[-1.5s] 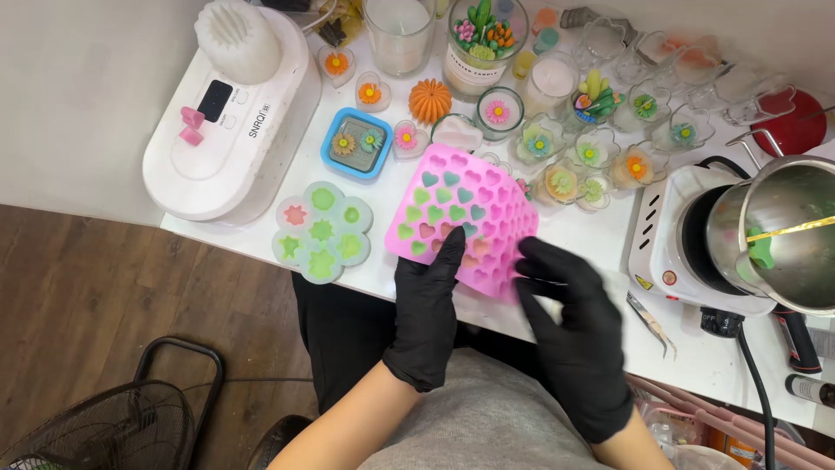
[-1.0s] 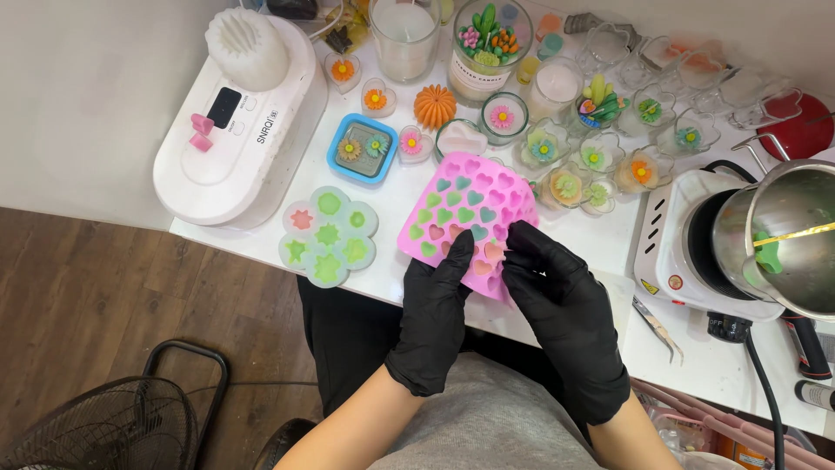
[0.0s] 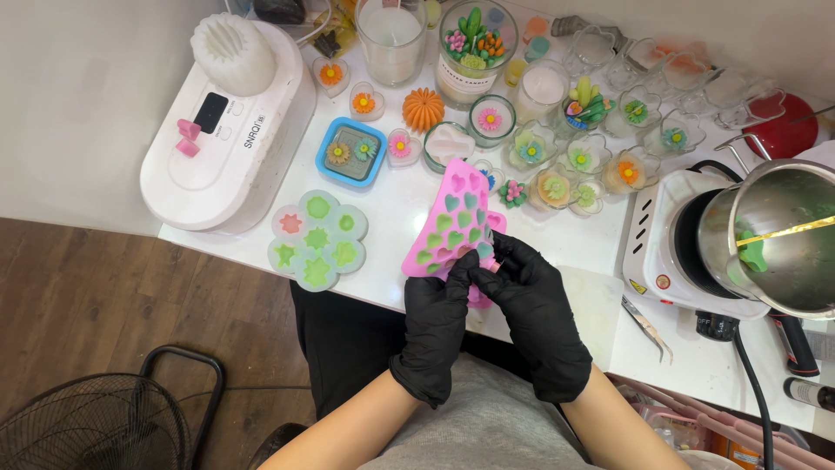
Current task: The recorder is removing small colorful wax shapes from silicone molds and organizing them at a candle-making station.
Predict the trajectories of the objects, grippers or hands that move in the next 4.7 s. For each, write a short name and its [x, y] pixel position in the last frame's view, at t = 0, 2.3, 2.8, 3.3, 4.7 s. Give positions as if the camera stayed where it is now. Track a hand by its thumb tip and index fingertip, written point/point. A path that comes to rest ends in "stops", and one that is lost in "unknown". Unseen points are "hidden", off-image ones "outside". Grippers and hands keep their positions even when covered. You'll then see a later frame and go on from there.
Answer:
pink silicone heart mold: [459, 225] hidden hidden [419, 225] [453, 237]
small pink wax heart: [489, 264] [539, 248] [590, 251] [640, 250] [549, 245]
right hand: [482, 277]/[491, 239] [556, 245]/[528, 236] [598, 256]/[569, 242] [637, 261]/[605, 235] [483, 281]/[486, 242]

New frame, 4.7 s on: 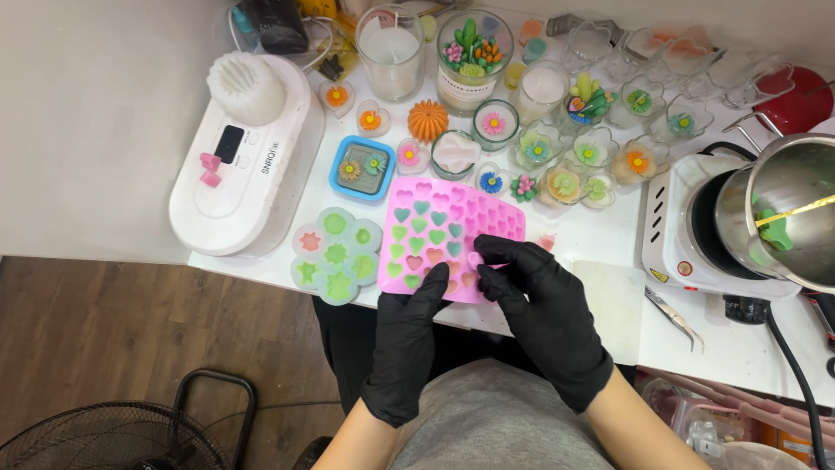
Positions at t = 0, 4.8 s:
pink silicone heart mold: [451, 242] [594, 227]
long gold spoon: [799, 210] outside
right hand: [484, 282]/[483, 244] outside

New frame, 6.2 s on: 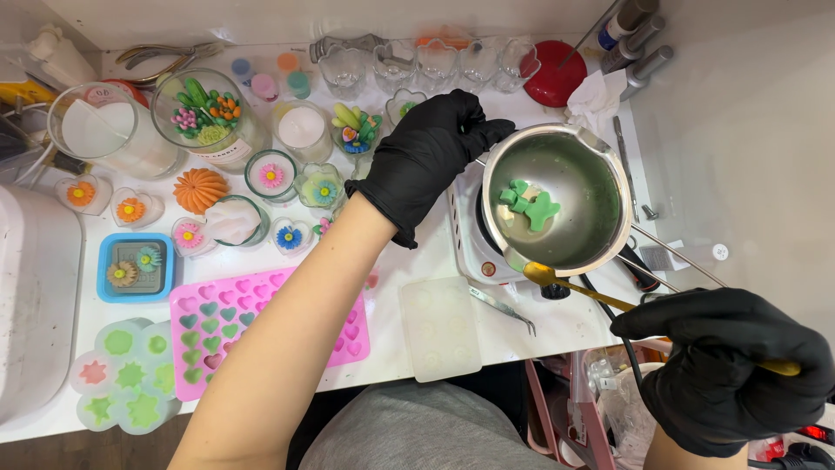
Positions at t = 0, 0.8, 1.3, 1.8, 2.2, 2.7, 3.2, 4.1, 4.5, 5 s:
long gold spoon: [639, 311] [620, 310] [608, 312] [609, 274] [653, 324] [640, 308] [644, 307] [636, 304] [621, 309] [629, 259]
right hand: [723, 348]/[714, 334] [689, 359]/[672, 323] [697, 364]/[665, 334] [665, 310]/[686, 314] [778, 369]/[743, 343] [732, 336]/[717, 326] [742, 345]/[716, 320] [745, 328]/[710, 315] [694, 324]/[688, 324] [740, 327]/[722, 296]

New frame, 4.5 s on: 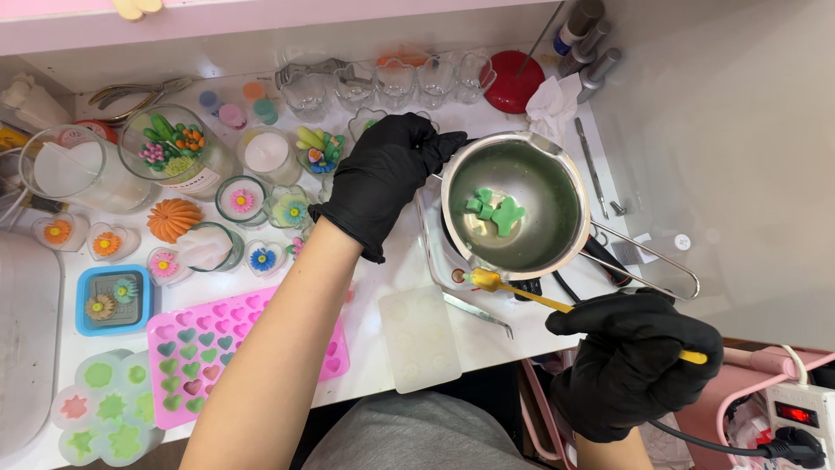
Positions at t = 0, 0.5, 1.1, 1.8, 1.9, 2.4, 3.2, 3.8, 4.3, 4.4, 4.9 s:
long gold spoon: [574, 311] [577, 261] [619, 310] [606, 293] [594, 290] [594, 269] [591, 257] [630, 286] [636, 289] [637, 288] [642, 275]
left hand: [457, 144]/[432, 146] [460, 146]/[429, 159] [458, 146]/[425, 164] [459, 145]/[433, 160] [460, 147]/[431, 160] [457, 147]/[427, 174] [454, 143]/[429, 162] [473, 285]/[466, 258] [451, 286]/[452, 275] [450, 282]/[450, 266] [502, 209]/[479, 189]
right hand: [638, 321]/[637, 321] [679, 320]/[664, 291] [707, 346]/[705, 335] [680, 310]/[683, 296] [679, 306]/[671, 295] [681, 276]/[661, 288] [653, 258]/[645, 246] [717, 306]/[676, 299] [727, 314]/[681, 302] [724, 313]/[684, 301] [715, 312]/[695, 292]

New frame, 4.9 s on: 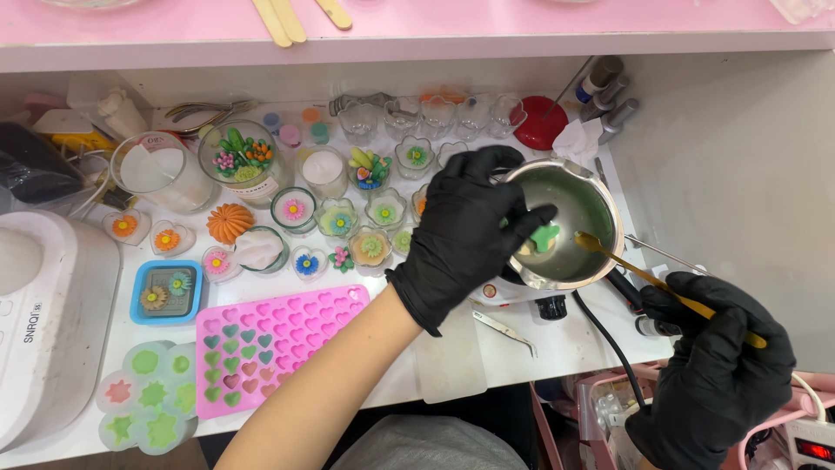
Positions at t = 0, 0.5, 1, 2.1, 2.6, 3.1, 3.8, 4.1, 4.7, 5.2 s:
long gold spoon: [665, 287] [621, 265] [594, 216] stops
steel melting pot: [561, 225] [559, 213] [557, 194] [559, 187] [559, 197] [552, 205] [561, 191] [561, 191] [561, 191] [546, 168]
crumpled white tissue: [578, 141] [578, 141] [578, 141] [578, 141] [578, 141] [578, 141] [578, 141] [619, 175] [803, 330] [511, 282]
black hot plate knob: [551, 307] [551, 307] [551, 307] [557, 299] [565, 297] stops
left hand: [541, 223]/[521, 205] [504, 148]/[493, 162] [486, 143]/[485, 162] [482, 142]/[484, 159] [482, 159]/[488, 170] [473, 181]/[477, 171] [463, 183]/[459, 170] [446, 180]/[439, 164] [480, 162]/[485, 182] [450, 147]/[458, 172]
right hand: [733, 320]/[714, 304] [665, 277]/[664, 273] [646, 308]/[679, 303] [529, 295]/[543, 284] [603, 217]/[618, 196] outside/[803, 283] [605, 129]/[609, 102] [589, 148]/[590, 121] [743, 330]/[769, 266] [510, 303]/[501, 258]

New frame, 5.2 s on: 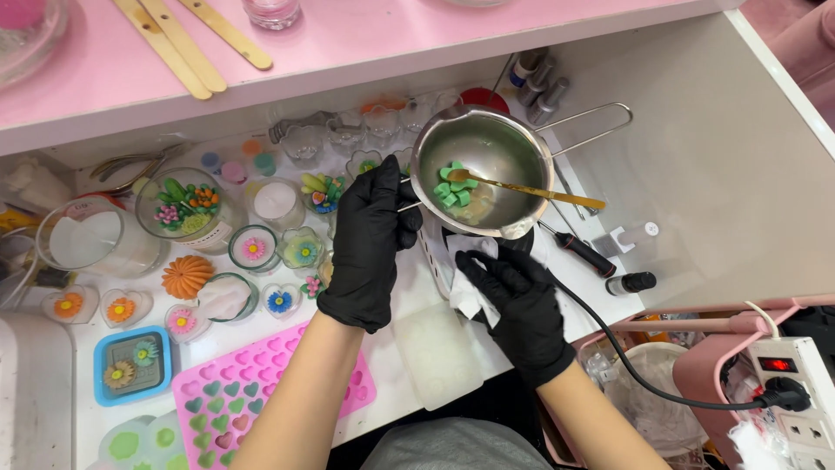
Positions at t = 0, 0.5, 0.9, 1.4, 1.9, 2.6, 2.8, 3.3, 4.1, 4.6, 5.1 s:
long gold spoon: [527, 189] [527, 189] [527, 189] [527, 189] [540, 241] [582, 226] [586, 253] [561, 202] [568, 200] [568, 210] [568, 225]
steel melting pot: [481, 171] [481, 175] [480, 182] [490, 212] [501, 220] [503, 221] [505, 222] stops
crumpled white tissue: [472, 285] [590, 297] [474, 290] [615, 217] [615, 217] hidden hidden hidden hidden hidden hidden
left hand: [391, 164]/[405, 186] [394, 169]/[410, 185] [394, 172]/[411, 190] [404, 196]/[417, 215] [413, 210]/[430, 217] [429, 231]/[426, 218] [441, 241]/[428, 213] [441, 246]/[429, 219] [441, 252]/[433, 227] [439, 251]/[429, 226] [395, 273]/[385, 238]
right hand: [481, 300]/[463, 260] [577, 297]/[597, 267] [486, 295]/[464, 274] [594, 236]/[637, 174] [601, 275]/[602, 234] [602, 252]/[601, 229] [596, 273]/[596, 246] [579, 240]/[578, 211] [604, 223]/[606, 215] [607, 227]/[609, 214] [606, 232]/[603, 220]

